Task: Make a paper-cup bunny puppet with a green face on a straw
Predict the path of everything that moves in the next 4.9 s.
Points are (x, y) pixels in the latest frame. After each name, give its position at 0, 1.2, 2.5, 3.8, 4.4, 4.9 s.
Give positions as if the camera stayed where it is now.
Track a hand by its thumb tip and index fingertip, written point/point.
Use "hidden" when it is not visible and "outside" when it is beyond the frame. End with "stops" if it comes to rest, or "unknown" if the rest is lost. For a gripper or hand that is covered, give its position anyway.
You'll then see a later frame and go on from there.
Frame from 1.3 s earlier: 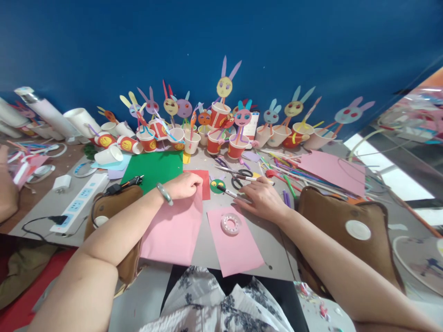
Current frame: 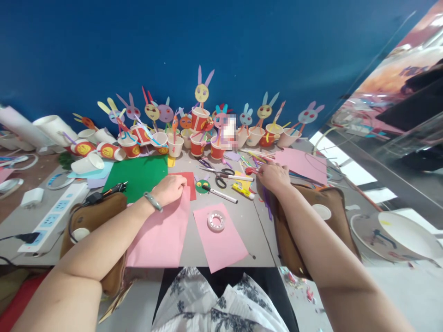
short red straw: hidden (240, 164) (183, 197) (188, 215) stops
left hand: (178, 186)/(184, 190) (200, 185)/(204, 181) (192, 170)/(193, 178) (213, 195)/(211, 203) (209, 192)/(208, 198) (206, 192)/(207, 198)
right hand: (257, 173)/(258, 174) (240, 171)/(241, 168) (268, 179)/(266, 179) (234, 174)/(235, 175) (249, 170)/(247, 171) (248, 168)/(247, 167)

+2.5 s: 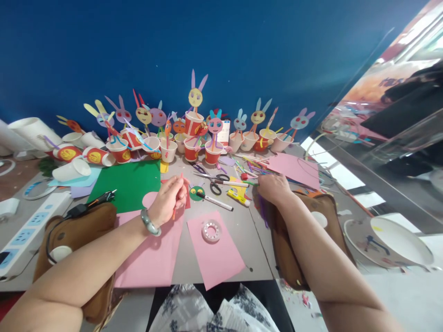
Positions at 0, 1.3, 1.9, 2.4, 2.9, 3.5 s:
short red straw: (175, 207) (180, 227) (180, 224) (179, 224) (179, 224) (176, 220)
short green straw: hidden (204, 200) (199, 198) (198, 197) (198, 197) (196, 192)
left hand: (185, 178)/(186, 186) (207, 204)/(205, 212) (203, 201)/(202, 207) (200, 201)/(201, 207) (199, 200)/(201, 206) (196, 198)/(198, 202)
right hand: (263, 184)/(260, 184) (229, 180)/(230, 181) (244, 176)/(241, 176) (242, 174)/(241, 172) (245, 170)/(243, 174) (245, 167)/(245, 170)

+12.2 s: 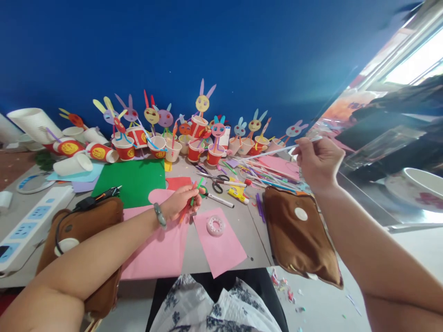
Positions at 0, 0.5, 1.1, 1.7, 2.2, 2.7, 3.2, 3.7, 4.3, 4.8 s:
short red straw: (184, 211) (187, 197) (192, 202) (193, 203) (193, 203) (193, 205) hidden hidden (194, 205) (196, 204)
short green straw: (197, 191) (191, 181) (196, 189) (198, 188) (199, 189) (202, 193) (202, 192) (200, 190) stops
long white straw: (270, 153) (187, 163) (192, 164) (198, 161) (200, 159) (198, 157) (199, 157) (195, 158) (188, 167) (188, 167)
left hand: (201, 190)/(202, 192) (196, 178)/(196, 181) (201, 181)/(200, 183) (203, 184)/(204, 185) (205, 185)/(207, 185) (206, 187)/(210, 186) (206, 186)/(210, 190) (204, 186)/(208, 187) (199, 179)/(200, 184) (198, 179)/(199, 183)
right hand: (298, 138)/(295, 149) (212, 174)/(217, 176) (199, 193)/(198, 201) (201, 195)/(197, 197) (202, 194)/(199, 200) (202, 194)/(201, 199) (203, 195)/(202, 199) (201, 194)/(200, 203) (199, 198)/(203, 208) (198, 199)/(201, 205)

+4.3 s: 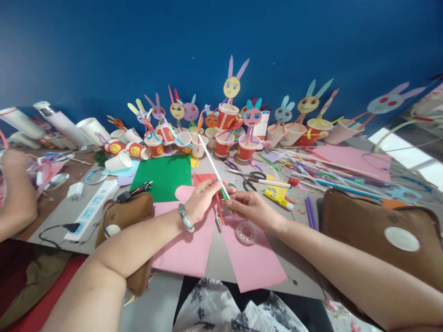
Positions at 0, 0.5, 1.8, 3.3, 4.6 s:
short green straw: (224, 192) (224, 192) (224, 187) (223, 189) (211, 197)
long white straw: (213, 165) (213, 165) (221, 159) (207, 156) (216, 163)
left hand: (224, 180)/(227, 184) (224, 179)/(225, 183) (222, 174)/(230, 179) (219, 169)/(222, 174) (220, 176)/(219, 182)
right hand: (224, 201)/(230, 212) (224, 202)/(227, 209) (224, 198)/(228, 208) (231, 200)/(230, 207) (254, 189)/(259, 192)

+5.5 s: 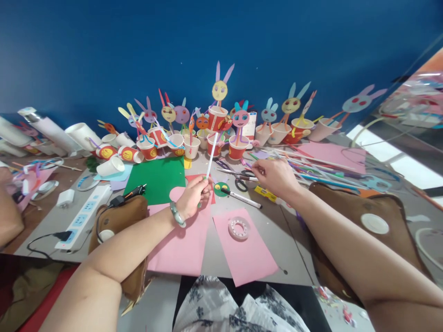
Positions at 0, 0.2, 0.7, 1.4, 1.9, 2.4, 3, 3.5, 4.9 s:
long white straw: (211, 160) (212, 160) (217, 160) (205, 151) (205, 150) (207, 151) (226, 161) (226, 161) (223, 170)
black-handled scissors: (242, 178) (242, 178) (240, 177) (235, 167) (234, 185) (236, 186) (230, 191) (230, 191) (242, 181)
left hand: (213, 178)/(210, 184) (213, 178)/(209, 185) (216, 181)/(216, 186) (204, 172)/(205, 180) (204, 171)/(206, 179) (206, 172)/(208, 182) (216, 183)/(212, 193) (217, 183)/(214, 186) (210, 176)/(210, 182)
right hand: (256, 168)/(254, 171) (255, 168)/(253, 171) (244, 180)/(247, 184) (237, 174)/(239, 176) (233, 191)/(241, 183) (234, 195)/(233, 183) (232, 201)/(229, 189) (232, 199)/(229, 192) (249, 184)/(247, 181)

